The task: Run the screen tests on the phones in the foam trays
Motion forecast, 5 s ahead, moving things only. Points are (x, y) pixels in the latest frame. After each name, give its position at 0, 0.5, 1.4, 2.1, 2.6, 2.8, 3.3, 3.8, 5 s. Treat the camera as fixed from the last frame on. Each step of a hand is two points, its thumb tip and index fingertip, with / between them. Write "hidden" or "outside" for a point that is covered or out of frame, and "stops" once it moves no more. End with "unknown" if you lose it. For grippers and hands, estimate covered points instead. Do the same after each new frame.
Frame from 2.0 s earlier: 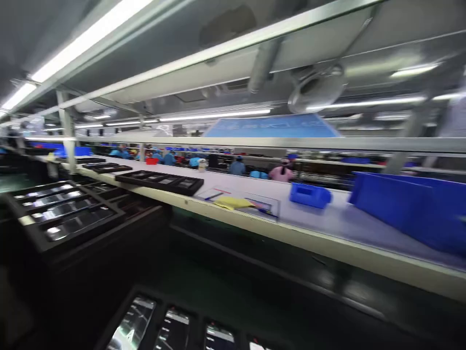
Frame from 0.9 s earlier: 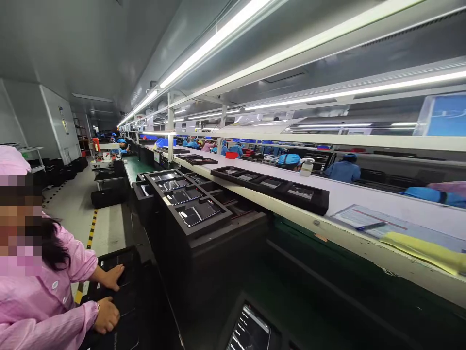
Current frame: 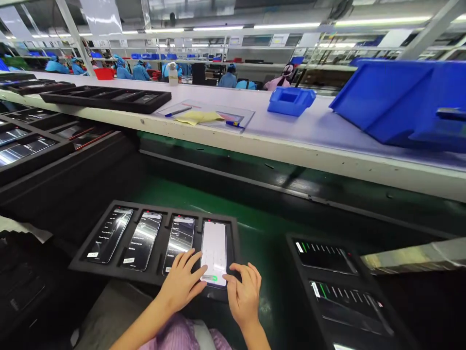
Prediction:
black foam tray with four phones: (162, 245) (162, 245) (162, 245) (162, 245) (162, 245) (162, 245) (167, 246) (175, 249) (191, 254)
left hand: (202, 278)/(207, 267) (200, 275)/(206, 266) (200, 273)/(207, 259) (201, 274)/(208, 261) (200, 275)/(208, 267) (200, 274)/(207, 266) (108, 239)/(110, 230) (82, 248)/(96, 240) (115, 278)/(111, 250)
right hand: (235, 277)/(223, 276) (232, 275)/(221, 274) (224, 270)/(213, 264) (228, 270)/(219, 271) (229, 271)/(220, 271) (231, 271)/(221, 268) (246, 265)/(248, 253) (246, 242)/(258, 240) (167, 258)/(161, 259)

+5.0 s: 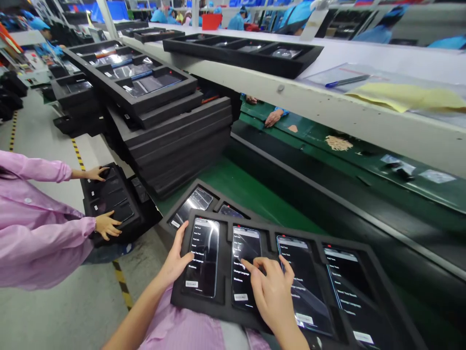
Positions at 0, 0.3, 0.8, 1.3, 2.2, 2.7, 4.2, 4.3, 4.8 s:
black foam tray with four phones: (275, 277) (273, 277) (270, 279) (266, 278) (273, 278) stops
left hand: (191, 254)/(188, 222) (194, 258)/(189, 224) (194, 247)/(186, 222) (193, 243)/(185, 220) (195, 241)/(198, 232) stops
right hand: (254, 272)/(240, 263) (260, 282)/(246, 272) (321, 308)/(301, 292) (378, 330)/(360, 309) (300, 269)/(293, 256) (255, 257)/(249, 245) (288, 265)/(282, 253) (261, 261)/(255, 247) (346, 281)/(333, 267)

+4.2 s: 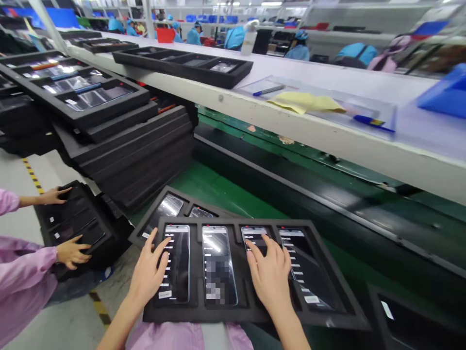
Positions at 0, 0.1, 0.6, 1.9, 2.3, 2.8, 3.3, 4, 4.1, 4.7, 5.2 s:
left hand: (163, 252)/(169, 240) (163, 252)/(169, 240) (162, 252)/(167, 241) (162, 270)/(151, 240) (163, 268)/(156, 242) (165, 265)/(168, 247) (164, 262)/(165, 246) (164, 274)/(161, 249) (165, 277)/(162, 250) (162, 274)/(159, 249) (163, 267)/(167, 251)
right hand: (247, 252)/(244, 242) (225, 254)/(221, 242) (290, 254)/(283, 245) (307, 311)/(288, 295) (234, 307)/(227, 292) (227, 265)/(222, 254) (251, 256)/(251, 250) (314, 293)/(320, 280) (315, 295)/(324, 283) (259, 304)/(254, 294) (226, 284)/(219, 267)

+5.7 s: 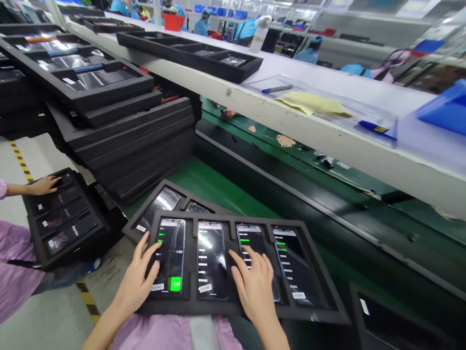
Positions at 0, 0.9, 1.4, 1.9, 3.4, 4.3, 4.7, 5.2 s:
left hand: (154, 260)/(160, 245) (158, 269)/(155, 242) (159, 270)/(152, 240) (155, 269)/(153, 243) (153, 259)/(145, 233) (179, 266)/(212, 250) (168, 269)/(211, 251) (177, 271)/(216, 254)
right hand: (234, 266)/(230, 252) (305, 290)/(306, 274) (268, 286)/(280, 269) (206, 303)/(205, 288) (290, 291)/(279, 278) (263, 265)/(288, 252) (266, 264)/(295, 253) (268, 263)/(304, 258)

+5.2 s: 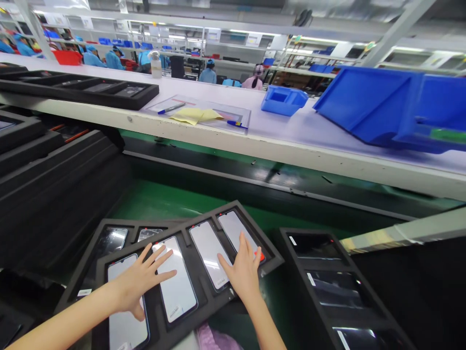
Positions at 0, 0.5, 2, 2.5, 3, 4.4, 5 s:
black foam tray with four phones: (192, 266) (192, 267) (194, 272) (183, 262) (187, 267) (192, 269) (194, 269)
left hand: (137, 318)/(177, 272) (139, 317)/(174, 274) (111, 338)/(90, 306) (102, 324)/(85, 288) (103, 335)/(99, 294) (112, 330)/(94, 298) (110, 318)/(93, 294)
right hand: (221, 253)/(241, 233) (230, 253)/(246, 235) (183, 318)/(176, 306) unknown

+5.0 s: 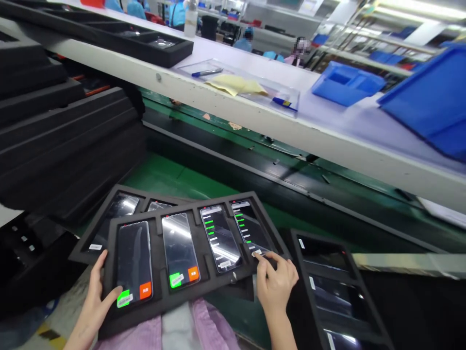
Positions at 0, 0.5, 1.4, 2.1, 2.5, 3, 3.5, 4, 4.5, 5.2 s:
left hand: (119, 273)/(104, 249) (122, 278)/(103, 253) (123, 281)/(105, 254) (123, 274)/(107, 245) (117, 274)/(104, 246) (117, 288)/(106, 251) (113, 295)/(105, 252) (123, 287)/(106, 251) (119, 278)/(104, 251) (121, 272)/(102, 249)
right hand: (261, 262)/(253, 255) (269, 265)/(261, 256) (230, 272)/(220, 265) (190, 267)/(188, 260) (194, 264)/(189, 255) (197, 271)/(187, 267) (194, 273)/(184, 269) (192, 275)/(183, 270) (233, 262)/(224, 256) (241, 267)/(230, 260)

